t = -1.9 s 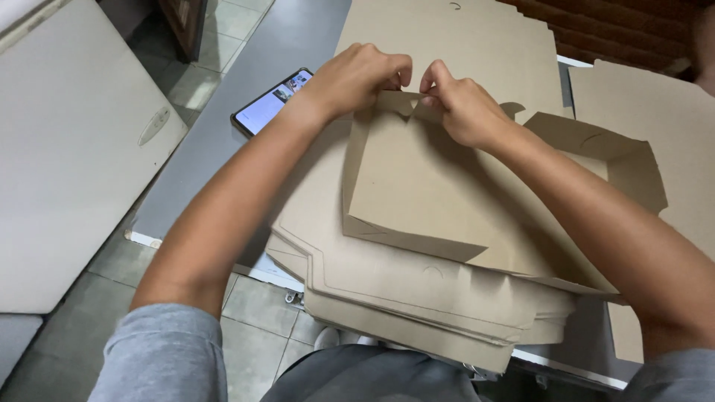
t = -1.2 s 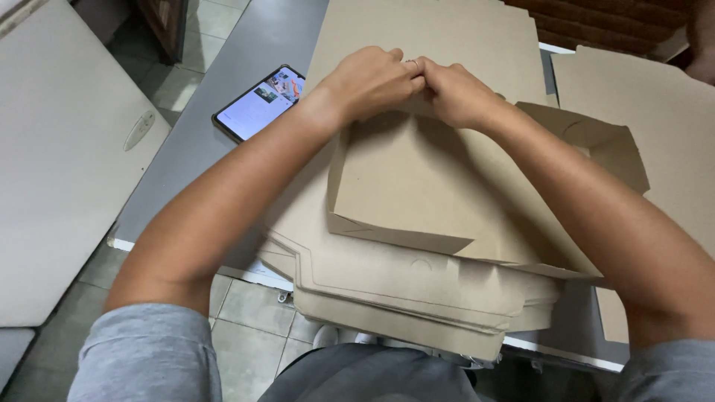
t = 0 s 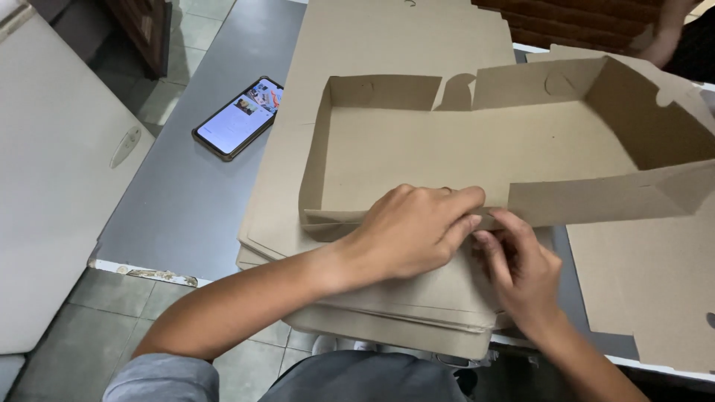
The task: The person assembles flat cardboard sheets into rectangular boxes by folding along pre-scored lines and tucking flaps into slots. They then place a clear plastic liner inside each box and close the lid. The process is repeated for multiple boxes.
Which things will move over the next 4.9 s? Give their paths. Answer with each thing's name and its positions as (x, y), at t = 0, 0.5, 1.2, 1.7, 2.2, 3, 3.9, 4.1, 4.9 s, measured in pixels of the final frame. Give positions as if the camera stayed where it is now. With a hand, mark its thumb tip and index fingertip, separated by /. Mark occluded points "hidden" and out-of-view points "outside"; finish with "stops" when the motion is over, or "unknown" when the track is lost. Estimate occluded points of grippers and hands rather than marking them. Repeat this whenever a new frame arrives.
brown cardboard box with hinged lid: (480, 151) (464, 144) (447, 128) (462, 122) (432, 111) (456, 112) (462, 115) (471, 114) (452, 110)
left hand: (469, 221)/(472, 218) (389, 206)/(382, 218) (392, 212)/(395, 217) (347, 164)/(384, 142) (380, 182)/(373, 190) (407, 173)/(411, 161) (412, 153)/(389, 135) (396, 166)/(389, 143) (374, 140)/(358, 126)
right hand: (483, 234)/(493, 213) (463, 229)/(463, 229) (446, 224)/(444, 223) (514, 194)/(503, 194) (488, 234)/(481, 191) (466, 186)/(463, 185) (453, 192)/(443, 191) (457, 190)/(447, 186) (438, 192)/(430, 188)

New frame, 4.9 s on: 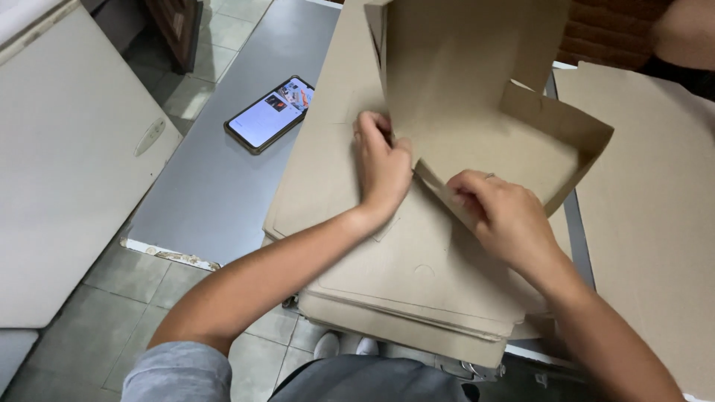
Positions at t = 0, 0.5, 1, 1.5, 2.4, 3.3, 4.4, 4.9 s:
brown cardboard box with hinged lid: (480, 117) (497, 118) (487, 119) (469, 121) (496, 128) (538, 131) (511, 184) (488, 177)
left hand: (399, 143)/(385, 129) (414, 158)/(433, 133) (386, 156)/(417, 133) (439, 160)/(426, 160) (425, 162)/(432, 160) (394, 101)/(447, 38) (383, 148)/(466, 136) (415, 159)/(420, 159)
right hand: (460, 198)/(452, 194) (474, 184)/(468, 179) (484, 195)/(475, 189) (480, 191)/(467, 185) (462, 190)/(483, 156) (682, 103)/outside (593, 241)/(621, 198) (576, 245)/(551, 222)

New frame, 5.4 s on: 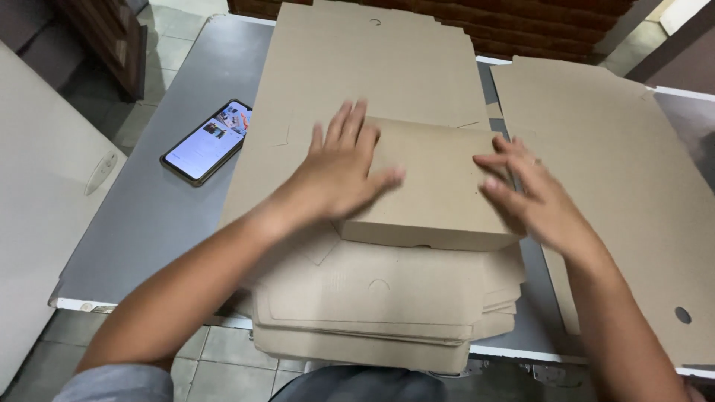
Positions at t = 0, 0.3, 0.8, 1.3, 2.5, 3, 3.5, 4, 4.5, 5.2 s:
brown cardboard box with hinged lid: (430, 184) (431, 189) (429, 189) (430, 188) (437, 186) (497, 183) (613, 180) (706, 182) outside (712, 167)
left hand: (401, 161)/(378, 135) (415, 135)/(399, 130) (402, 126)/(400, 130) (428, 128)/(422, 136) (383, 243)/(339, 171) (426, 245)/(380, 164) (553, 248)/(489, 150) (618, 224)/(568, 148) (621, 211)/(590, 150) (633, 197)/(618, 142)
right hand: (485, 181)/(476, 157) (447, 145)/(453, 127) (451, 135)/(453, 131) (439, 132)/(437, 133) (487, 274)/(530, 209) (555, 272)/(580, 209) (652, 276)/(658, 229) outside outside outside

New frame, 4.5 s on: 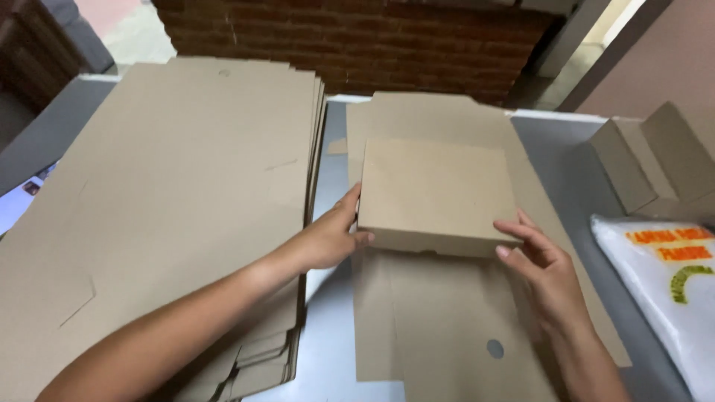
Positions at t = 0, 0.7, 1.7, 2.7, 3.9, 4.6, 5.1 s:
brown cardboard box with hinged lid: (438, 195) (447, 193) (284, 159) (277, 168) stops
flat cardboard blank with round hole: (458, 262) (458, 262) (450, 247) (445, 244) (469, 242) (463, 244) (465, 248)
left hand: (372, 236)/(358, 184) (384, 223)/(375, 175) (456, 345)/(452, 290) (370, 247)/(348, 199) (378, 231)/(365, 202) (370, 268)/(397, 227) (356, 324)/(358, 330)
right hand: (497, 255)/(497, 226) (512, 230)/(521, 220) (385, 161)/(362, 163) (551, 239)/(550, 221) (574, 242)/(577, 233) (546, 247)/(526, 236) (573, 343)/(538, 352)

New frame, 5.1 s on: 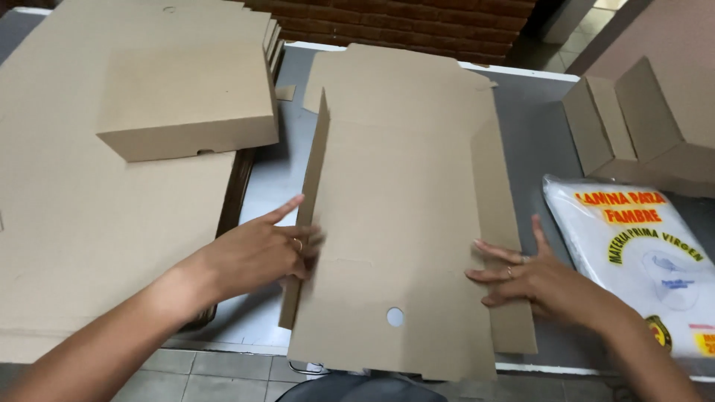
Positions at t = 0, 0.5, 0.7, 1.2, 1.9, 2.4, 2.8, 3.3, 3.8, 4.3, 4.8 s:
brown cardboard box with hinged lid: (190, 100) (190, 100) (190, 100) (190, 100) (190, 100) (262, 137) (395, 206) (422, 210) (415, 174) (413, 178) (419, 179)
flat cardboard blank with round hole: (400, 195) (399, 199) (399, 193) (395, 192) (392, 302) stops
left hand: (290, 276)/(294, 281) (339, 254)/(328, 251) (345, 247)/(346, 238) (349, 259)/(354, 251) (276, 231)/(303, 196) (326, 150)/(334, 128) (382, 249)/(429, 202) (417, 244)/(430, 162) (433, 163)/(417, 93) (445, 79)/(402, 54) (361, 108)/(366, 73)
right hand: (518, 293)/(482, 302) (472, 292)/(473, 283) (455, 270)/(452, 253) (440, 271)/(446, 255) (497, 288)/(486, 281) (436, 259)/(451, 209) (436, 261)/(464, 201) (427, 248)/(417, 236) (396, 290)/(407, 276) (405, 300)/(386, 272) (407, 291)/(390, 271)

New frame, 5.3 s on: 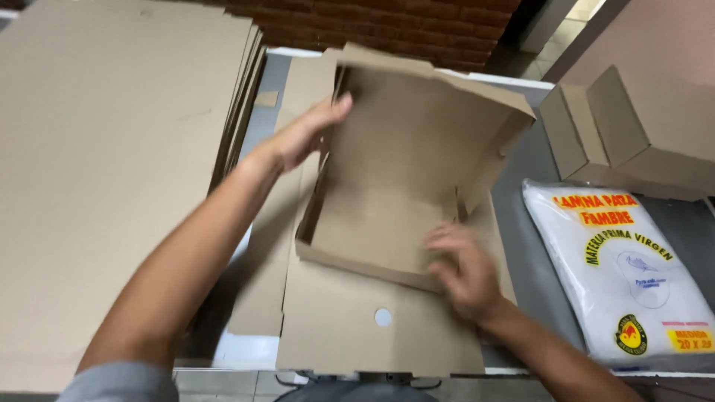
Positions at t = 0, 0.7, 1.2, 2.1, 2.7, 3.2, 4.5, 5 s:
brown cardboard box with hinged lid: (402, 179) (404, 177) (390, 165) (396, 162) (393, 167) (378, 155) (401, 164) (401, 164)
clear plastic liner sheet: hidden hidden hidden hidden hidden hidden (418, 208) (381, 236)
left hand: (344, 96)/(344, 93) (339, 105)/(328, 123) (303, 99)/(305, 112) (349, 78)/(352, 108) (395, 193)/(405, 156) (386, 274)/(391, 255) (380, 278)/(372, 258) (333, 204)/(349, 201)
right hand: (436, 257)/(438, 243) (467, 153)/(467, 150) (391, 305)/(369, 234) (376, 273)/(364, 238) (406, 238)/(396, 216) (620, 261)/(611, 253) (448, 220)/(444, 197) (430, 217)/(416, 195)

